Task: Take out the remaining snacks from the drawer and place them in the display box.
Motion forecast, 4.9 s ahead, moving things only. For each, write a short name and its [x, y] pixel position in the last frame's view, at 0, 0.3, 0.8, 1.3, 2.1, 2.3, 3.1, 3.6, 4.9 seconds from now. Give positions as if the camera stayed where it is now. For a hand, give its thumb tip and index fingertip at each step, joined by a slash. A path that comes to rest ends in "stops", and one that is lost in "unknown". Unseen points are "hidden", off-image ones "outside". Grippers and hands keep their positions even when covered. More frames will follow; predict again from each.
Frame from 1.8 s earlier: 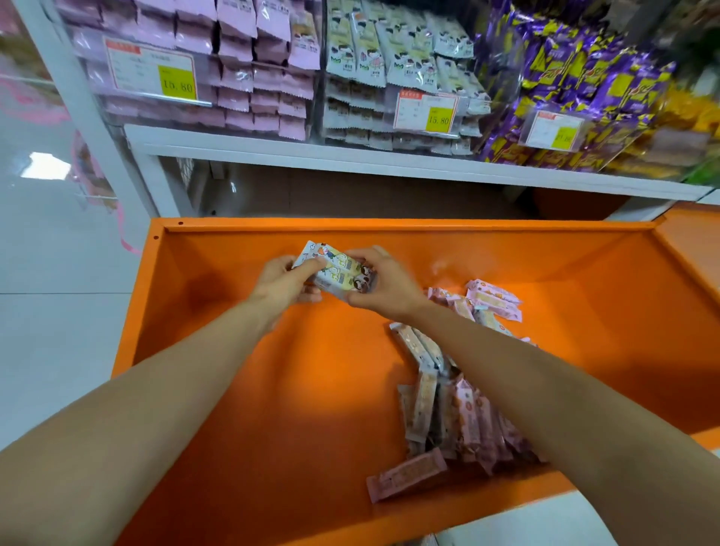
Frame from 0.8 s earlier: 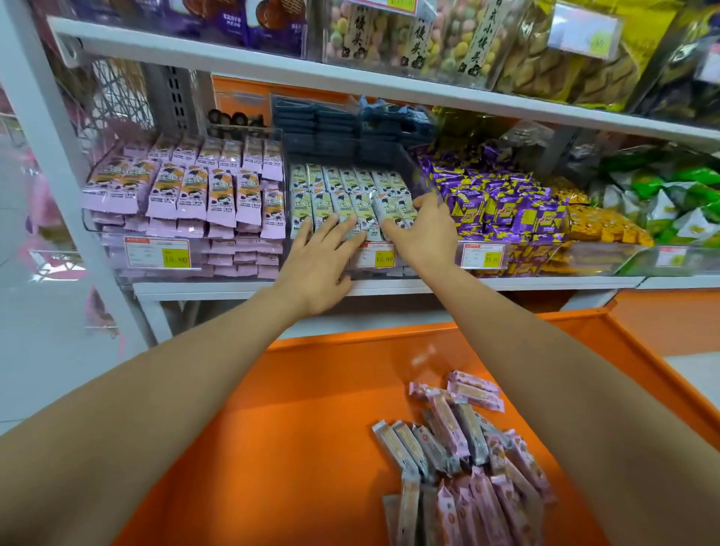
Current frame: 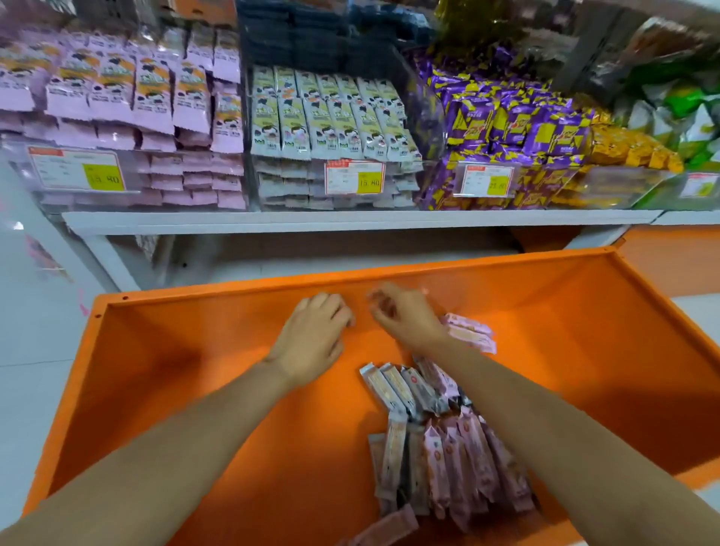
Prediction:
pale green snack packet: [381, 390] [381, 390] [344, 387] [304, 398] [283, 373] [270, 375] [260, 388] [257, 378] [303, 251]
pale green snack packet: [399, 390] [399, 390] [362, 378] [317, 373] [308, 372] [313, 374] [302, 375] [282, 368] [333, 243]
left hand: [334, 343]/[346, 325] [354, 425]/[378, 405] [310, 422]/[334, 394] [274, 413]/[287, 392] [281, 370]/[284, 375] [267, 370]/[270, 376] [257, 384]/[259, 390] [257, 371]/[256, 375] [327, 259]/[321, 243]
right hand: [371, 306]/[366, 300] [395, 379]/[393, 371] [371, 385]/[353, 364] [329, 398]/[316, 363] [291, 383]/[295, 373] [311, 378]/[315, 359] [302, 379]/[316, 360] [287, 375]/[287, 358] [319, 282]/[336, 237]

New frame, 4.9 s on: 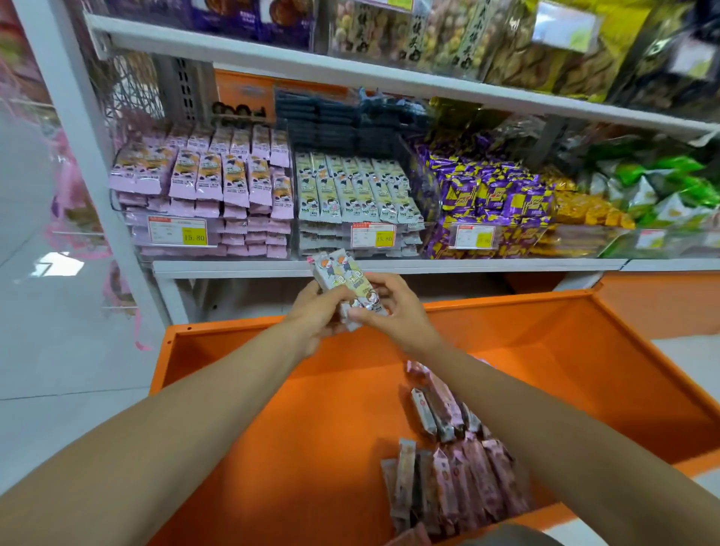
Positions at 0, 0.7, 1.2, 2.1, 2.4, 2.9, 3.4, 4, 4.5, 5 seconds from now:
pale green snack packet: [334, 288] [361, 225] [358, 222] [405, 164] [396, 165] [396, 163] [396, 163] hidden hidden hidden
pale green snack packet: [357, 283] [430, 210] [417, 204] [412, 206] [412, 206] [412, 206] [412, 206] [412, 206] hidden hidden
pink snack packet: [443, 400] [443, 400] [443, 400] [443, 400] [443, 400] [443, 400] [425, 391] [401, 380] [383, 379] [383, 379]
left hand: [353, 294]/[348, 283] [368, 237]/[365, 238] [368, 230]/[362, 235] [329, 212]/[327, 196] [324, 214]/[322, 203] [339, 265]/[344, 249] [332, 366]/[347, 317] [369, 393]/[361, 342] [399, 487]/[421, 454] [375, 506]/[399, 464]
right hand: [348, 311]/[360, 277] [429, 205]/[445, 199] [403, 206]/[409, 194] [404, 167]/[416, 163] [396, 167]/[410, 161] [371, 186]/[368, 187] [398, 369]/[405, 348] [387, 407]/[405, 367] [406, 425]/[438, 384] [425, 473]/[461, 424]

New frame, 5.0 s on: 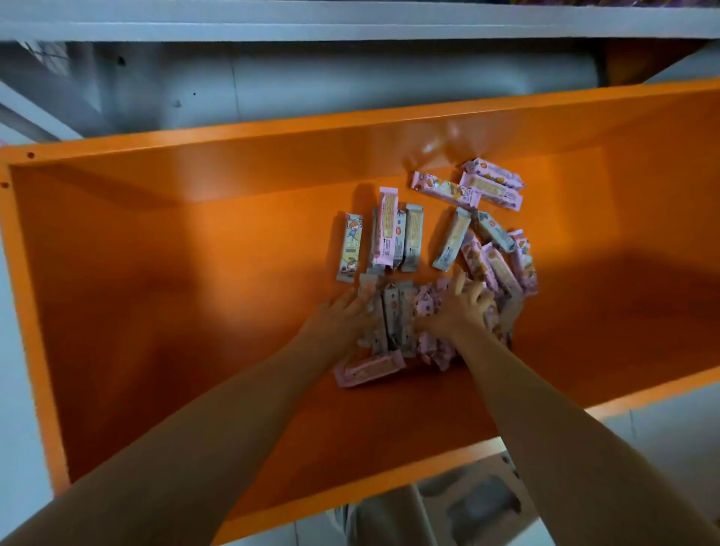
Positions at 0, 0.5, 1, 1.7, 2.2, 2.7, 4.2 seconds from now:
pink snack packet: [425, 315] [375, 295] [353, 291] [316, 288] [309, 277] [290, 229] [206, 100]
pink snack packet: hidden hidden [373, 267] [368, 287] [349, 259] [311, 223] [239, 59]
left hand: [356, 345]/[385, 306] [324, 336]/[337, 290] [327, 318]/[333, 272] [318, 287]/[308, 283] [309, 279]/[303, 280] [295, 230]/[291, 229] [120, 3]/[170, 51]
right hand: [411, 315]/[464, 267] [363, 294]/[410, 249] [339, 306]/[362, 275] [369, 294]/[380, 276] [350, 268]/[355, 263] [318, 221]/[316, 209] [263, 143]/[234, 42]

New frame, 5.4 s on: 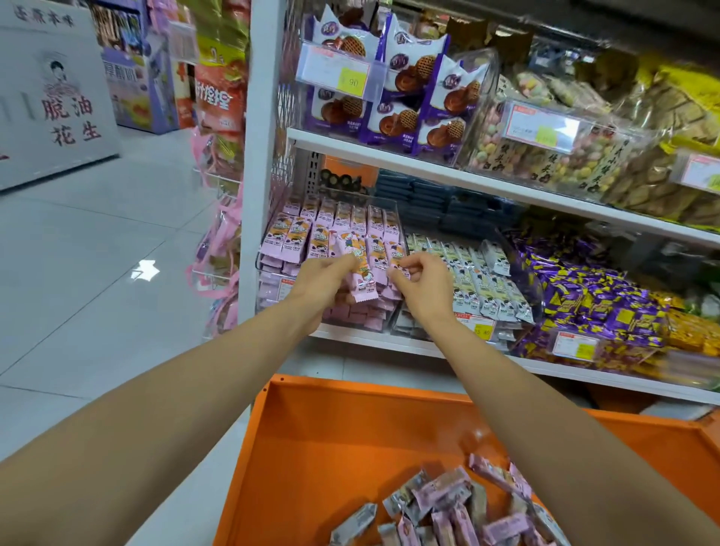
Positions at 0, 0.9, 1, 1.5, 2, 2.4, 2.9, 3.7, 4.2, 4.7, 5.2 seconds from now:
pink snack packet: [358, 266] [405, 229] [403, 225] [396, 221] stops
pink snack packet: [407, 533] [407, 533] [407, 533] [407, 533] [407, 533] [407, 533] outside [398, 491] [396, 496] [387, 474] [356, 431]
pink snack packet: [441, 487] [441, 487] [441, 487] [441, 487] [441, 487] [441, 487] [441, 487] [439, 486] [434, 505] [404, 473] [373, 425]
left hand: [359, 266]/[357, 279] [370, 275]/[366, 248] [368, 277]/[366, 250] [363, 280]/[360, 257] [381, 348]/[383, 335] [368, 507]/[372, 486] outside/[387, 522] [404, 489]/[393, 504] [405, 491]/[396, 498] [399, 477]/[389, 483] [379, 441]/[366, 439]
right hand: [388, 266]/[398, 266] [403, 228]/[413, 227] [399, 223]/[410, 222] [389, 223]/[396, 222] [414, 274]/[414, 285] [404, 466]/[404, 463] [399, 540]/[409, 533] [441, 505]/[472, 468] [437, 502]/[440, 485] [406, 464]/[410, 456] [367, 467]/[376, 412]

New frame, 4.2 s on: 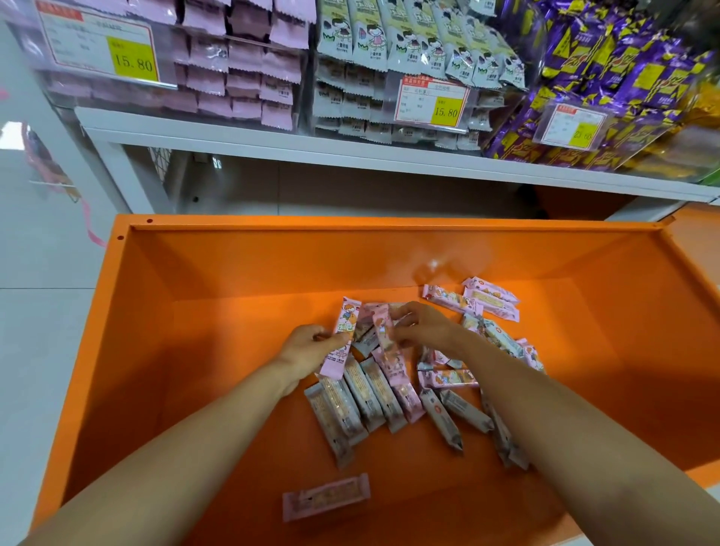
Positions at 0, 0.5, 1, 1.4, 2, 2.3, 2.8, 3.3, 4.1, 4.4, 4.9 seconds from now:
pink snack packet: [341, 338] [328, 319] [277, 279] [243, 263] [157, 45] outside outside outside outside outside hidden
pink snack packet: [386, 338] [350, 315] [303, 269] [273, 257] [210, 47] outside outside outside outside outside hidden
pink snack packet: hidden hidden hidden hidden [388, 312] [388, 312] [388, 312] [388, 312] [388, 312] [373, 311] [353, 314]
left hand: [350, 332]/[342, 340] [342, 320]/[332, 327] [308, 285]/[294, 285] [263, 241]/[256, 252] outside/[125, 48] outside outside outside [302, 313]/[315, 301] [326, 380]/[347, 351] [324, 336]/[327, 317]
right hand: [388, 336]/[391, 320] [351, 305]/[355, 297] [296, 316]/[304, 252] [269, 295]/[267, 233] [205, 112]/[223, 28] outside outside outside [329, 217]/[330, 230] [372, 312]/[367, 295] [347, 308]/[350, 304]

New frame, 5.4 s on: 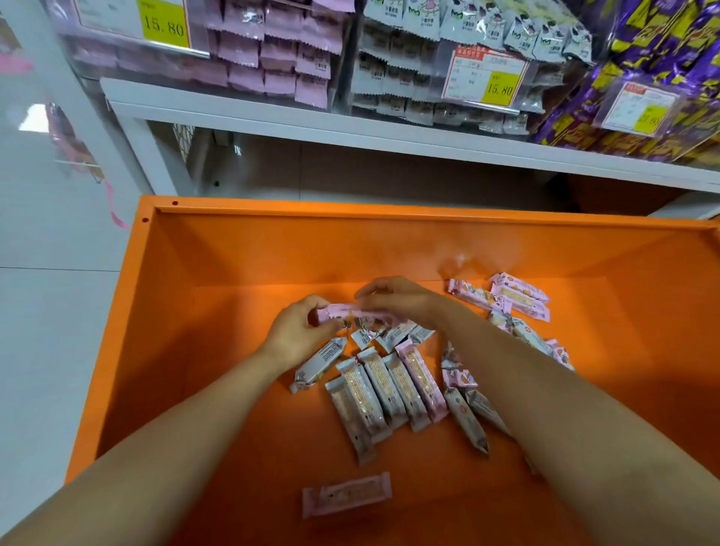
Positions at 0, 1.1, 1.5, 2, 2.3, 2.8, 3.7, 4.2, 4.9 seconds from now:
pink snack packet: [351, 314] [367, 318] [359, 313] [343, 304] [346, 302] [338, 295] [309, 260] [256, 173] outside
pink snack packet: [422, 381] [421, 381] [406, 381] [371, 320] [362, 303] [357, 292] [334, 254] [276, 139] hidden
left hand: [340, 319]/[335, 313] [366, 332]/[358, 326] [357, 325]/[350, 320] [344, 314]/[336, 316] [343, 311]/[342, 314] [347, 309]/[344, 304] [341, 265]/[328, 261] [293, 190]/[294, 183] outside
right hand: [359, 304]/[356, 302] [405, 364]/[419, 352] [388, 374]/[401, 353] [380, 306]/[379, 293] [365, 302]/[371, 287] [366, 292]/[369, 283] [349, 262]/[346, 237] [283, 200]/[298, 153] outside

